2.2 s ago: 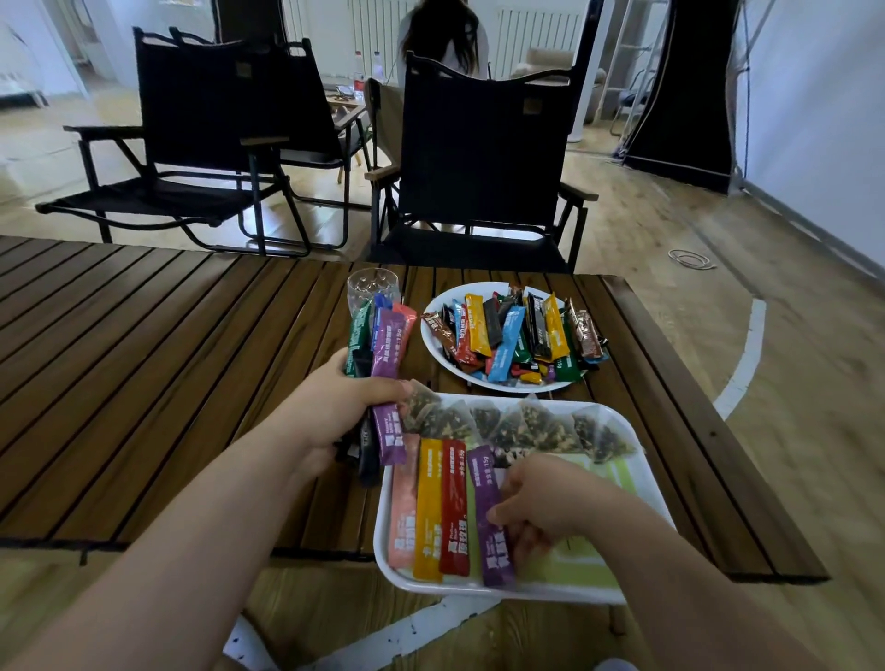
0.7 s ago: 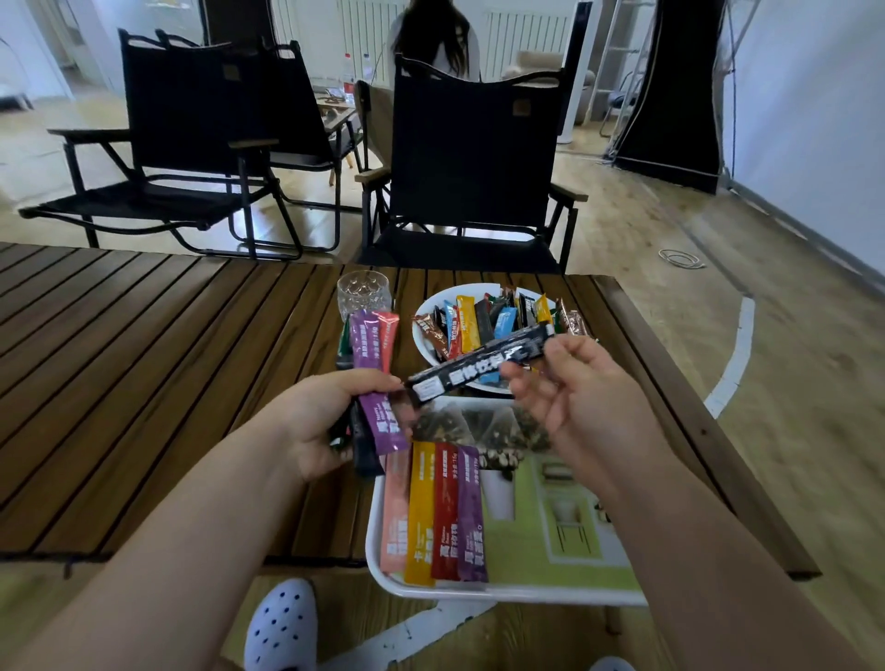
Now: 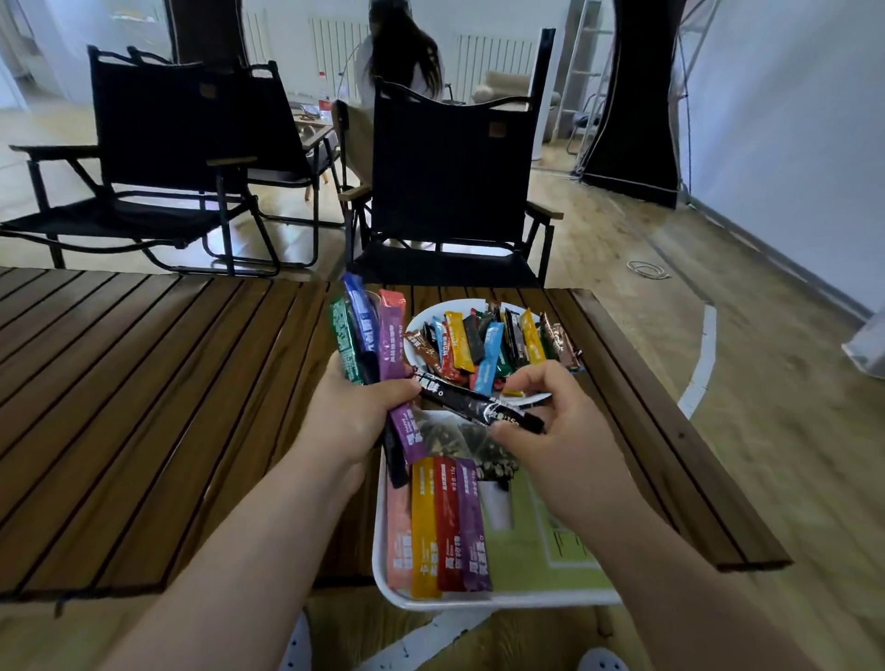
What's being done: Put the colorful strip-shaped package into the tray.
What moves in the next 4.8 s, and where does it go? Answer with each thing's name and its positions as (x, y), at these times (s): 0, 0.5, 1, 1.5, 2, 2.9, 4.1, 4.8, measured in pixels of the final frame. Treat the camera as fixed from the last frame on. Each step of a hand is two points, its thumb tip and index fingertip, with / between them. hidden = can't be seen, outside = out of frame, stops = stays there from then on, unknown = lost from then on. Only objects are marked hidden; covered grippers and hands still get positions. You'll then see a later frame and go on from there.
black stick packet with white lettering: (477, 404) (504, 412) (509, 526) (502, 526) stops
coral-red stick packet: (393, 303) (433, 340) (420, 362) (459, 379) (511, 422) (559, 407) (519, 526) (523, 523)
purple stick packet: (397, 380) (420, 421) (410, 409) (433, 434) (453, 466) (442, 451) (427, 444) (464, 470)
dark blue stick packet: (361, 313) (399, 343) (386, 330) (433, 343) (483, 372) (448, 365) (433, 354) (471, 369)
plain black stick packet: (394, 454) (396, 491) (395, 469) (388, 489) (392, 511) (390, 500) (383, 489) (413, 515)
dark green stick packet: (346, 342) (377, 371) (364, 371) (396, 378) (428, 395) (406, 382) (391, 376) (422, 390)
left hand: (419, 381)/(383, 349) (448, 427)/(425, 389) (430, 402)/(412, 387) (457, 412)/(441, 412) (477, 448)/(466, 439) (462, 432)/(440, 419) (446, 420)/(429, 409) (476, 451)/(458, 424)
right hand: (492, 421)/(503, 396) (538, 396)/(530, 409) (509, 480)/(516, 490) (517, 417)/(516, 444) (543, 402)/(528, 404) (587, 385)/(569, 392) (514, 494)/(525, 494) (511, 421)/(507, 425)

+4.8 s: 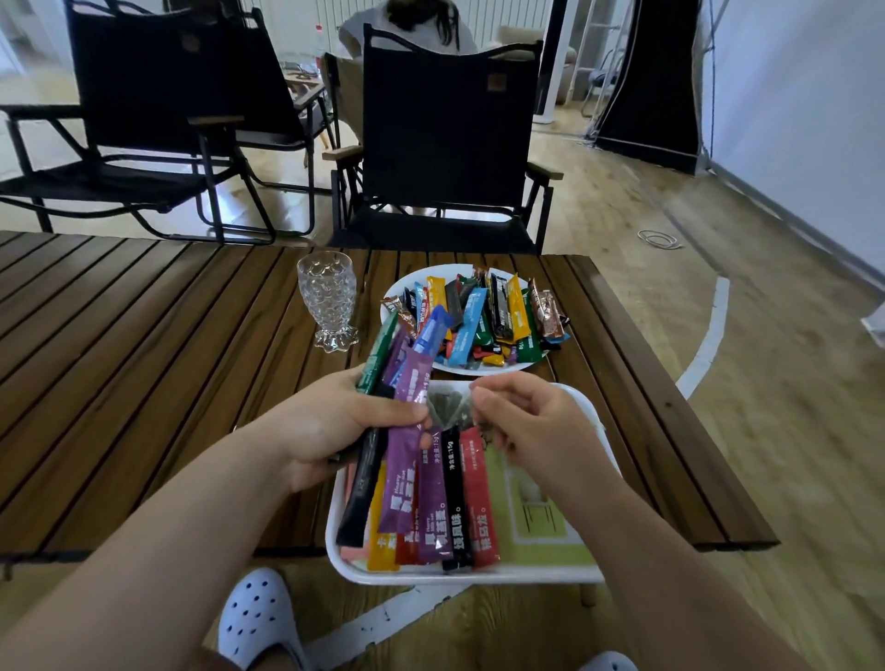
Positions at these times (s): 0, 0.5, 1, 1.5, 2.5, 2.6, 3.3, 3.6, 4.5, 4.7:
purple stick packet: (405, 440) (426, 473) (464, 430) (517, 499) stops
dark blue stick packet: (431, 333) (475, 373) (465, 389) (420, 364) (512, 389) (511, 392) (552, 387) (563, 404) (559, 516) (559, 516)
plain black stick packet: (362, 487) (379, 516) (372, 502) (373, 472) (385, 478) (390, 479) (393, 488) (397, 475) (461, 448) (459, 431)
dark green stick packet: (378, 356) (415, 379) (412, 378) (369, 362) (380, 365) (383, 367) (385, 368) (376, 370) (381, 367) (388, 368)
left hand: (430, 420)/(420, 392) (452, 453)/(447, 419) (453, 453)/(447, 419) (422, 385)/(421, 400) (426, 408)/(438, 419) (426, 406)/(444, 415) (440, 410)/(425, 407) (434, 403)/(425, 408) (440, 396)/(435, 374) (449, 392)/(439, 379)
right hand: (474, 390)/(469, 394) (462, 396)/(470, 407) (495, 384)/(493, 393) (517, 462)/(532, 478) (555, 348)/(556, 360) (539, 371)/(542, 342) (571, 348)/(557, 357) (586, 394)/(596, 385) (472, 451)/(478, 465) (472, 450)/(473, 455)

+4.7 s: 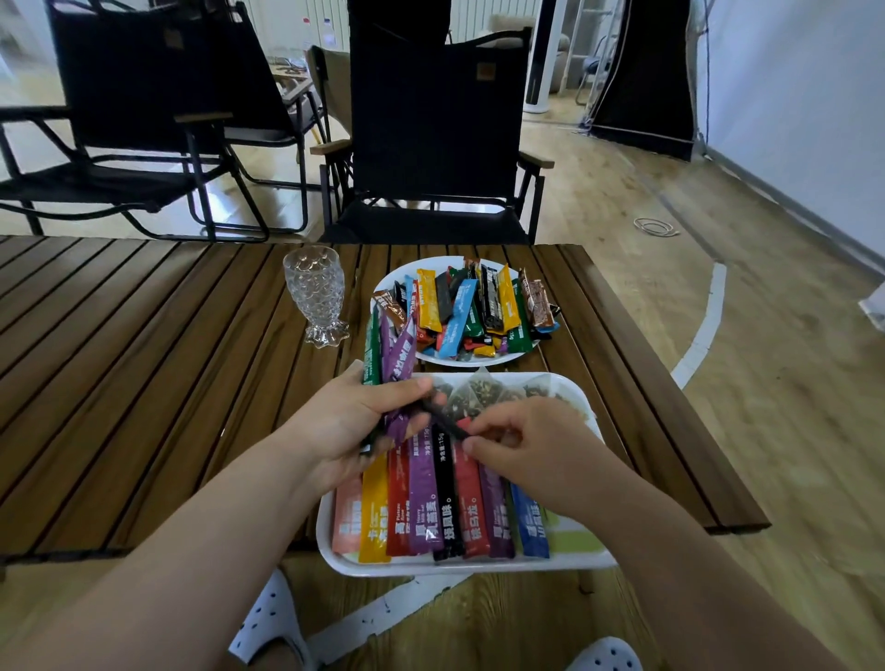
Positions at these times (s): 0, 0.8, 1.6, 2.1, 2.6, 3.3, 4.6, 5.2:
plain black stick packet: (442, 422) (540, 481) (531, 484) stops
purple stick packet: (401, 364) (402, 384) (484, 410) (486, 388) (495, 453) (548, 486) (552, 496) (552, 496)
purple stick packet: (386, 347) (387, 365) (447, 395) (439, 382) (434, 371) (427, 406) (540, 432) (572, 489)
dark green stick packet: (372, 361) (365, 372) (424, 378) (415, 366) (409, 361) (394, 381) (390, 360) (420, 419)
left hand: (433, 384)/(425, 371) (409, 360)/(427, 376) (477, 428)/(468, 413) (465, 413)/(452, 397) (461, 410)/(441, 405) (442, 412)/(446, 401) (439, 374)/(434, 386) (442, 400)/(448, 410)
right hand: (458, 442)/(460, 447) (540, 480)/(555, 495) (524, 365)/(514, 377) (503, 368)/(496, 371) (490, 443)/(496, 450) (541, 470)/(563, 486) (532, 434)/(539, 446) (571, 483)/(583, 488)

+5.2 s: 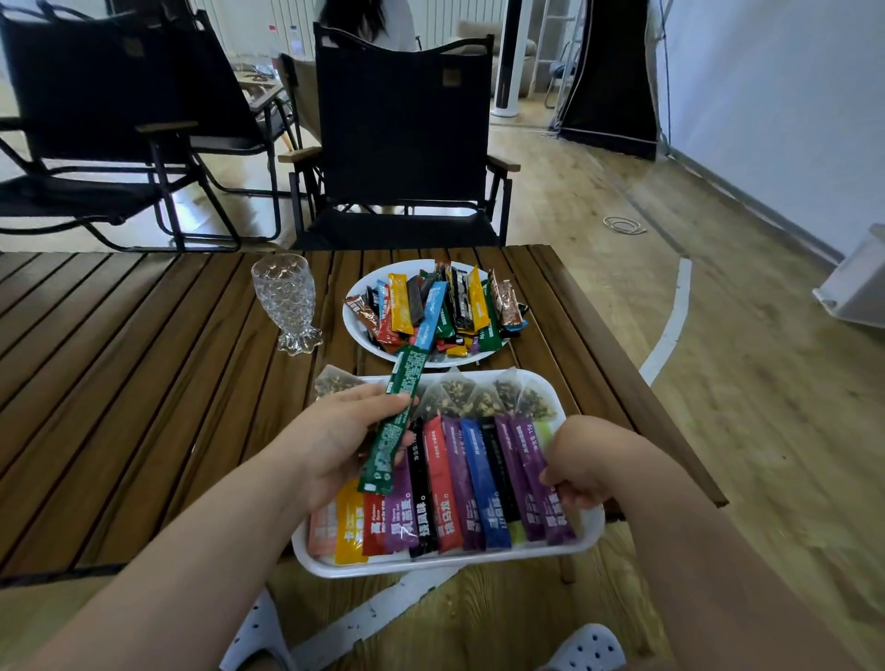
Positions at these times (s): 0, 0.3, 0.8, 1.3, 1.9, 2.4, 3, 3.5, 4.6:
dark green stick packet: (393, 419) (410, 422) (439, 415) (430, 413) (507, 431) (561, 475) stops
left hand: (413, 400)/(420, 409) (431, 411)/(437, 406) (420, 406)/(436, 383) (401, 387)/(409, 386) (420, 365)/(425, 380) (412, 397)/(428, 411) (491, 278)/(449, 266) (518, 308)/(462, 271) (427, 323)/(418, 272)
right hand: (543, 474)/(555, 478) (528, 451)/(552, 464) (456, 429)/(460, 439) (458, 443)/(467, 444) (500, 444)/(510, 453) (568, 482)/(568, 469) (525, 418)/(547, 433) (538, 408)/(553, 427) (513, 352)/(509, 358)

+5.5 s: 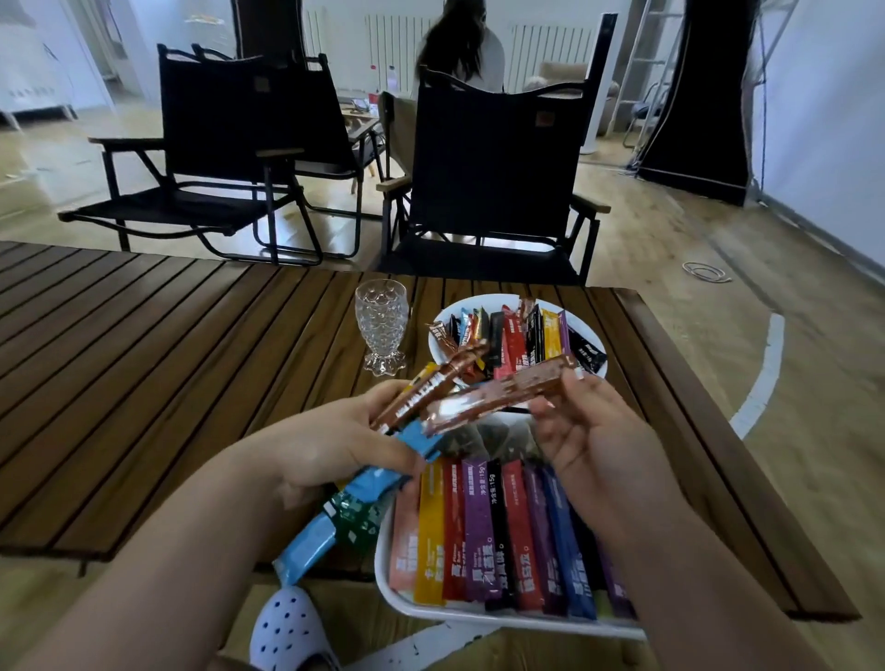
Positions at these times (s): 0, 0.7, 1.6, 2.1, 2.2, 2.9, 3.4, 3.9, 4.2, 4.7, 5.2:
brown stick packet: (499, 393) (506, 420) (430, 500) (389, 513) (383, 557) stops
light blue stick packet: (397, 458) (407, 387) (345, 360) (352, 361) (370, 377) (455, 432) (487, 432) (453, 512) (418, 522) (415, 536) (415, 536)
brown stick packet: (433, 386) (385, 338) (304, 323) (316, 317) (345, 324) (422, 369) (400, 346) (343, 327) (351, 329) (459, 412) (532, 394)
light blue stick packet: (307, 548) (390, 517) (360, 484) (352, 491) (333, 508) (353, 544) (356, 532) (366, 497) (363, 505) (331, 534) (375, 525)
dark green stick packet: (355, 517) (401, 456) (362, 419) (362, 426) (358, 452) (415, 452) (401, 428) (373, 401) (378, 405) (396, 502) (391, 421)
bunch of yellow and green stick packets: (376, 468) (385, 414) (333, 389) (339, 391) (351, 406) (402, 441) (386, 426) (358, 393) (363, 398) (426, 429) (386, 402)
left hand: (422, 474)/(436, 394) (434, 402)/(422, 381) (380, 368)/(372, 358) (388, 372)/(374, 351) (403, 398)/(385, 358) (457, 446)/(455, 381) (441, 428)/(434, 369) (400, 382)/(381, 354) (406, 387)/(389, 359) (448, 483)/(469, 412) (425, 411)/(423, 399)
right hand: (555, 377)/(542, 373) (524, 429)/(530, 377) (450, 445)/(452, 468) (410, 496)/(424, 514) (446, 424)/(448, 450) (493, 393)/(480, 398) (519, 427)/(515, 413) (459, 506)/(462, 508) (426, 513)/(436, 516) (503, 385)/(495, 405) (608, 361)/(584, 367)

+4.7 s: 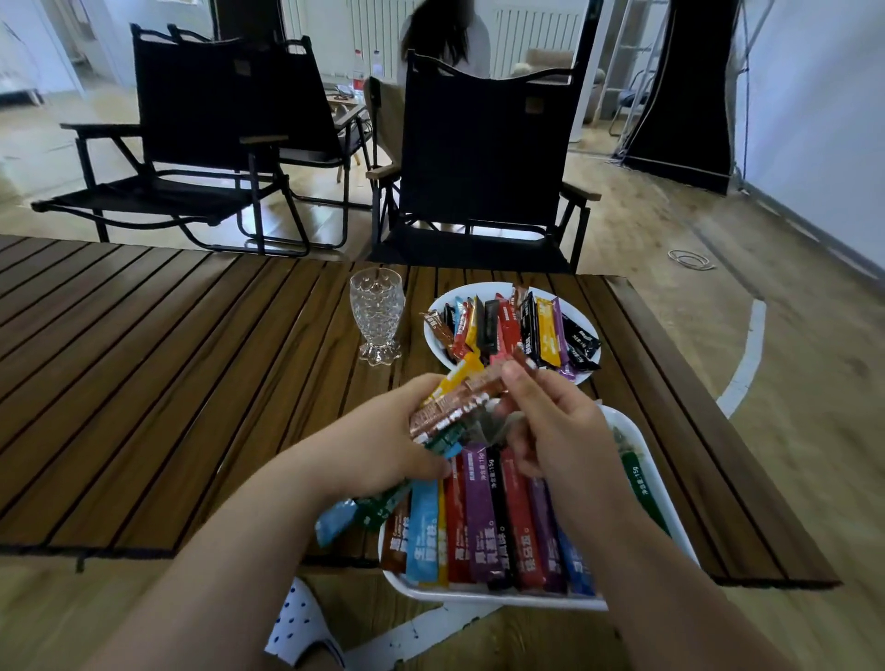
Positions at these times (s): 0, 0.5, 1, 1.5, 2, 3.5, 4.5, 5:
brown stick packet: (470, 394) (546, 375) (483, 403) (527, 364) (458, 514) (459, 532) stops
light blue stick packet: (337, 520) (381, 511) (398, 498) (402, 497) (421, 464) (506, 385) (483, 520) (483, 520)
dark green stick packet: (401, 487) (393, 408) (397, 388) (402, 389) (387, 387) (414, 399) (467, 439) (482, 400)
bunch of yellow and green stick packets: (429, 415) (387, 390) (382, 378) (385, 375) (368, 379) (398, 378) (429, 418) (397, 399)
left hand: (452, 467)/(471, 397) (427, 398)/(423, 385) (439, 377)/(430, 360) (440, 375)/(428, 355) (410, 376)/(414, 361) (451, 395)/(437, 363) (471, 444)/(469, 413) (441, 399)/(439, 381)
right hand: (506, 369)/(497, 389) (611, 343)/(587, 350) (516, 410)/(519, 379) (583, 358)/(561, 366) (463, 437)/(472, 428) (564, 372)/(545, 369) (496, 385)/(487, 394) (539, 375)/(529, 363)

